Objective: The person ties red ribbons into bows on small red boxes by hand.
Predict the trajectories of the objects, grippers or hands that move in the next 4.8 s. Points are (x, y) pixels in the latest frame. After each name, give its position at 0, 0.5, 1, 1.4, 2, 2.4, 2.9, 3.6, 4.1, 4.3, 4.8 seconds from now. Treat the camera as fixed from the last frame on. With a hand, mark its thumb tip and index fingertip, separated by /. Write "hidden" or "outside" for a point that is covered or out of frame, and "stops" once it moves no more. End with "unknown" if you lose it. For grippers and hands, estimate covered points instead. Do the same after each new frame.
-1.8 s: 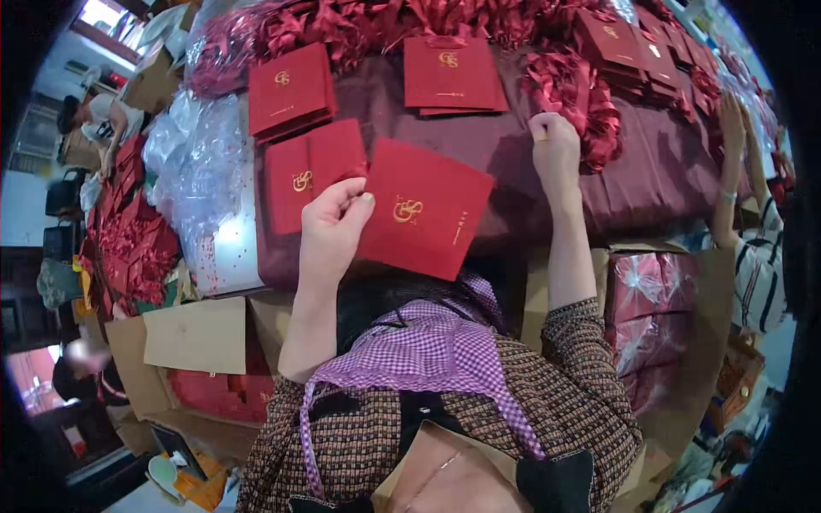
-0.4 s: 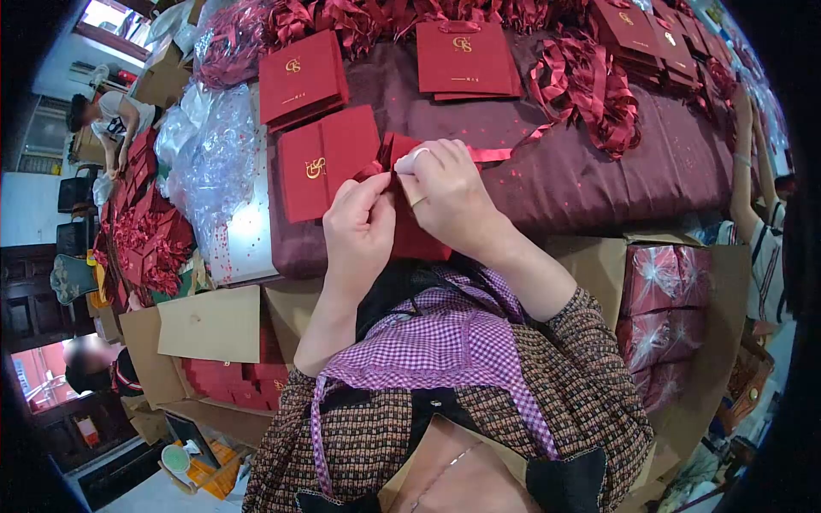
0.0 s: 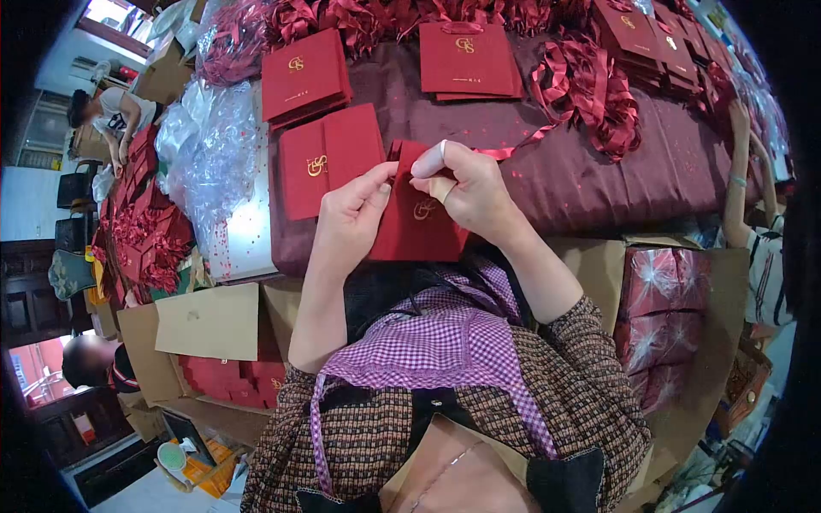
red paper gift bag with gold logo: (421, 212) (426, 223) (421, 222) (434, 220) (418, 197) (418, 177) (423, 174) (418, 170) (417, 164) (424, 162) (430, 156)
red satin ribbon: (500, 153) (507, 155) (370, 168) (390, 169) (438, 168) (438, 149) (433, 146) (422, 142) (424, 144) (429, 138) (430, 133)
left hand: (382, 184)/(386, 167) (397, 187)/(396, 182) (309, 153)/(318, 151) (386, 214)/(382, 204) (368, 190)/(363, 190) (368, 167)/(363, 170) (374, 190)/(376, 172) (372, 192)/(368, 172) (371, 187)/(367, 167) (379, 188)/(375, 167) (388, 191)/(385, 169)
right hand: (418, 179)/(422, 170) (421, 187)/(409, 164) (446, 173)/(442, 167) (428, 164)/(426, 159) (512, 183)/(511, 171) (547, 194)/(528, 170) (447, 208)/(447, 194) (431, 204)/(437, 190) (461, 209)/(454, 194) (430, 205)/(431, 194) (417, 190)/(420, 182)

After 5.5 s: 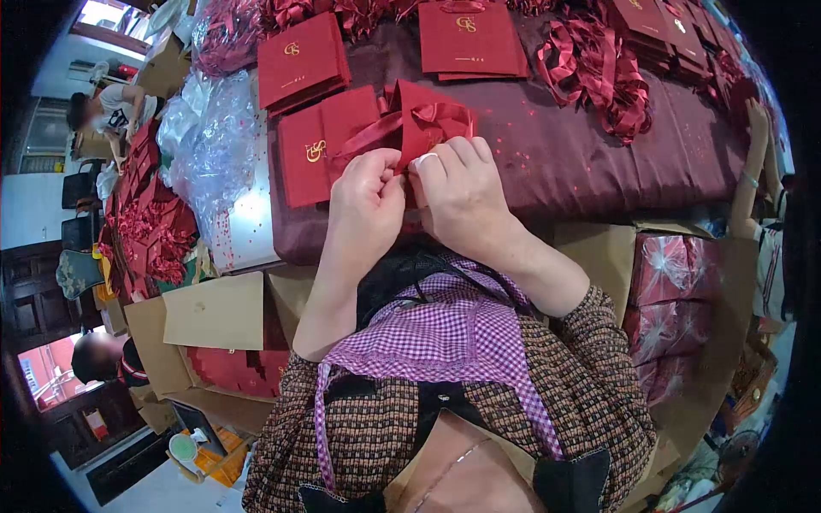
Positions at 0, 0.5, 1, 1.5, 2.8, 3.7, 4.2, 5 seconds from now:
red paper gift bag with gold logo: (436, 128) (443, 121) (435, 148) (443, 236) (466, 217) (460, 265) outside (473, 36)
red paper gift bag with gold logo: (327, 144) (327, 144) (327, 144) (327, 144) (327, 144) (327, 144) (328, 149) (358, 148)
red satin ribbon: (436, 115) (442, 109) (431, 122) (415, 156) (403, 163) (367, 197) hidden hidden
left hand: (394, 175)/(397, 154) (401, 174)/(402, 152) (399, 187)/(406, 174) (399, 211)/(407, 204) (405, 209)/(405, 170) (317, 157)/(343, 156) (259, 179)/(251, 158) (321, 150)/(288, 141)
right hand: (423, 185)/(427, 176) (428, 177)/(432, 167) (436, 190)/(437, 182) (440, 210)/(437, 195) (449, 166)/(454, 165) (532, 292)/(478, 277) outside (395, 140)/(399, 101)

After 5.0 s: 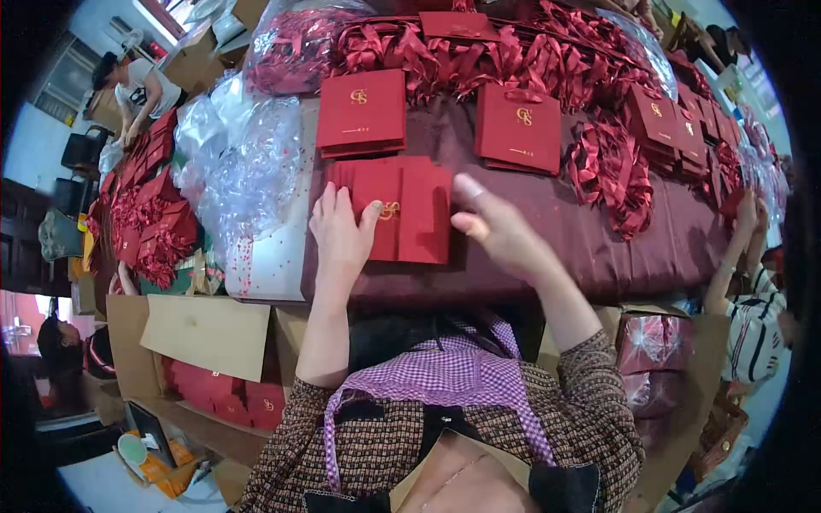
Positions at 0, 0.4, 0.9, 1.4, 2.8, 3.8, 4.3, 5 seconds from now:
red paper gift bag with gold logo: (404, 212) (433, 220) (435, 222) (433, 223) (441, 259) (449, 268) (438, 259) (441, 262)
stack of flat red paper bags: (372, 199) (394, 197) (404, 198) stops
red satin ribbon: hidden hidden (562, 196) (546, 277) (542, 233) (535, 228) (537, 232) (536, 236)
left hand: (374, 207)/(341, 189) (417, 216)/(386, 187) (415, 214)/(392, 191) (404, 205)/(386, 197) (421, 233)/(417, 220) (423, 239)/(423, 222) (413, 231)/(408, 209) (423, 236)/(420, 217)
right hand: (454, 219)/(458, 182) (485, 230)/(492, 201) (555, 227)/(553, 219) (561, 262)/(561, 239) (449, 230)/(456, 224) (451, 234)/(454, 227) (451, 237)/(456, 231) (443, 233)/(452, 228)

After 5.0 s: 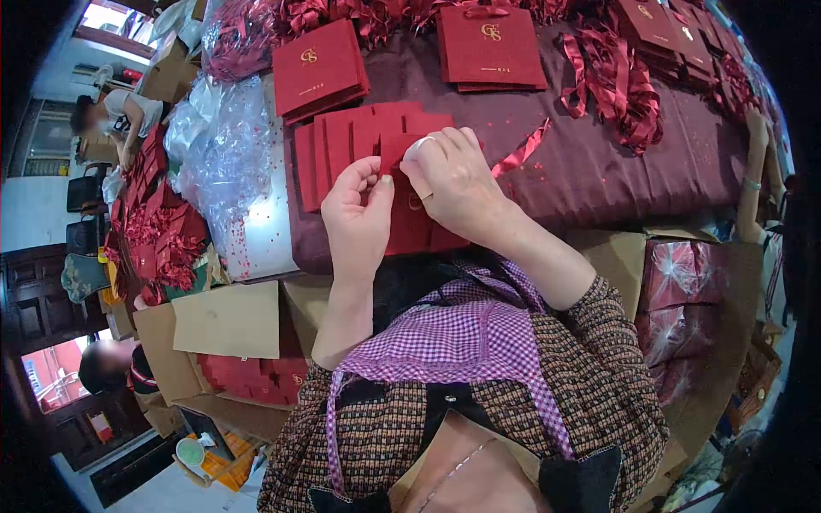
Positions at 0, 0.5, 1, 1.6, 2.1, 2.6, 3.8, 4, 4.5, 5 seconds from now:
red paper gift bag with gold logo: (421, 203) (424, 205) (426, 208) (429, 210) (428, 212) (442, 217) (447, 216) (446, 212) (443, 194) (446, 183)
red satin ribbon: (517, 155) (518, 160) (519, 162) (518, 164) (519, 164) (524, 156) (388, 160) (392, 154) (449, 146) (475, 146)
left hand: (388, 178)/(381, 158) (388, 179)/(380, 159) (386, 183)/(388, 169) (390, 180)/(392, 166) (391, 180)/(388, 170) (392, 184)/(393, 167) (307, 155)/(301, 150) (397, 203)/(385, 192) (398, 190)/(389, 185) (395, 171)/(388, 172)
right hand: (406, 170)/(415, 163) (414, 163)/(422, 159) (418, 158)/(427, 159) (419, 164)/(425, 164) (410, 177)/(420, 172) (421, 168)/(427, 163) (442, 158)/(435, 160) (438, 148)/(430, 146) (512, 152)/(498, 129) (574, 180)/(552, 167)

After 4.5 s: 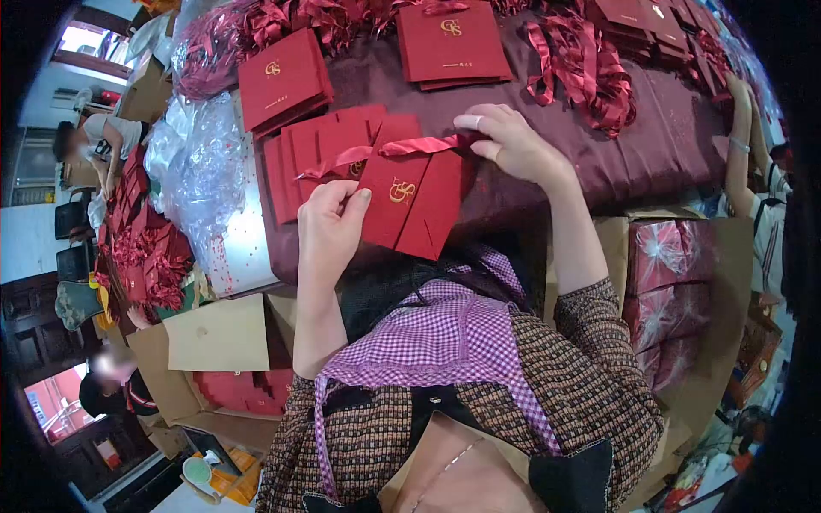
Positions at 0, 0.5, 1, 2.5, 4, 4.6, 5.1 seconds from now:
red paper gift bag with gold logo: (409, 195) (412, 183) (409, 160) (416, 146) (429, 230) (433, 255) (422, 200)
red satin ribbon: (413, 146) (432, 144) (410, 123) (390, 131) (395, 177) (378, 204) (334, 162)
left hand: (363, 195)/(355, 191) (360, 176)/(354, 178) (366, 184)/(368, 159) (372, 190)/(371, 173) (382, 206)/(386, 206) (379, 194)/(404, 185) (366, 181)/(363, 171)
right hand: (478, 146)/(462, 124) (538, 169)/(515, 157) (480, 163)/(468, 152) (399, 194)/(404, 184) (430, 204)/(429, 198) (443, 227)/(436, 214) (512, 84)/(525, 67)

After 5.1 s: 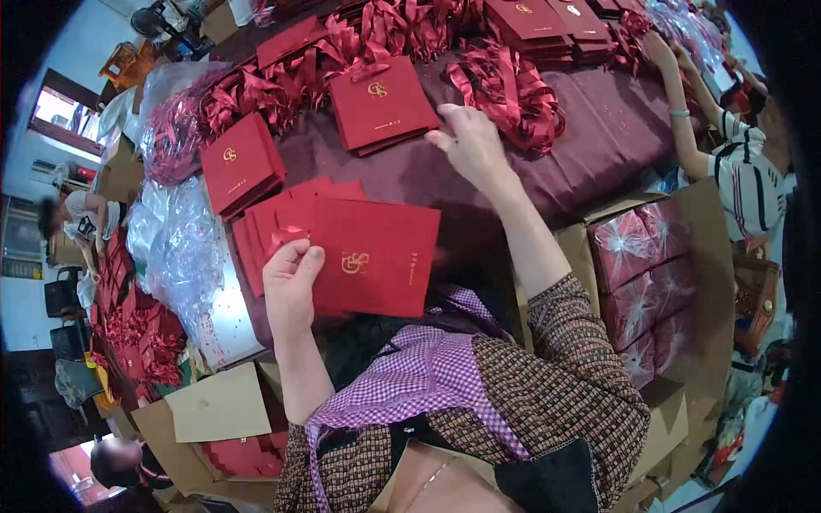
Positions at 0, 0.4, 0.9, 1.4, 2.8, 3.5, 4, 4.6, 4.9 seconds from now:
red paper gift bag with gold logo: (369, 258) (347, 254) (355, 255) (358, 253) (358, 261) (362, 261) (363, 271) (369, 276) (369, 266)
red satin ribbon: (289, 237) (288, 229) (287, 221) (284, 220) (292, 218) (301, 219) (304, 222) (307, 226) (308, 228)
red satin ribbon: hidden (460, 156) (468, 190) hidden (443, 211) stops
left hand: (318, 250)/(315, 241) (303, 243)/(301, 232) (311, 242)/(308, 229) (317, 245)/(314, 232) (318, 242)/(315, 245) (324, 248)/(321, 234) (322, 251)/(319, 238) (329, 256)/(328, 238) (330, 255)/(329, 239)
right hand: (435, 131)/(445, 112) (440, 222)/(438, 216) (463, 159)/(474, 152) (404, 182)/(402, 174) (336, 256)/(335, 244) (343, 242)/(347, 235) stops

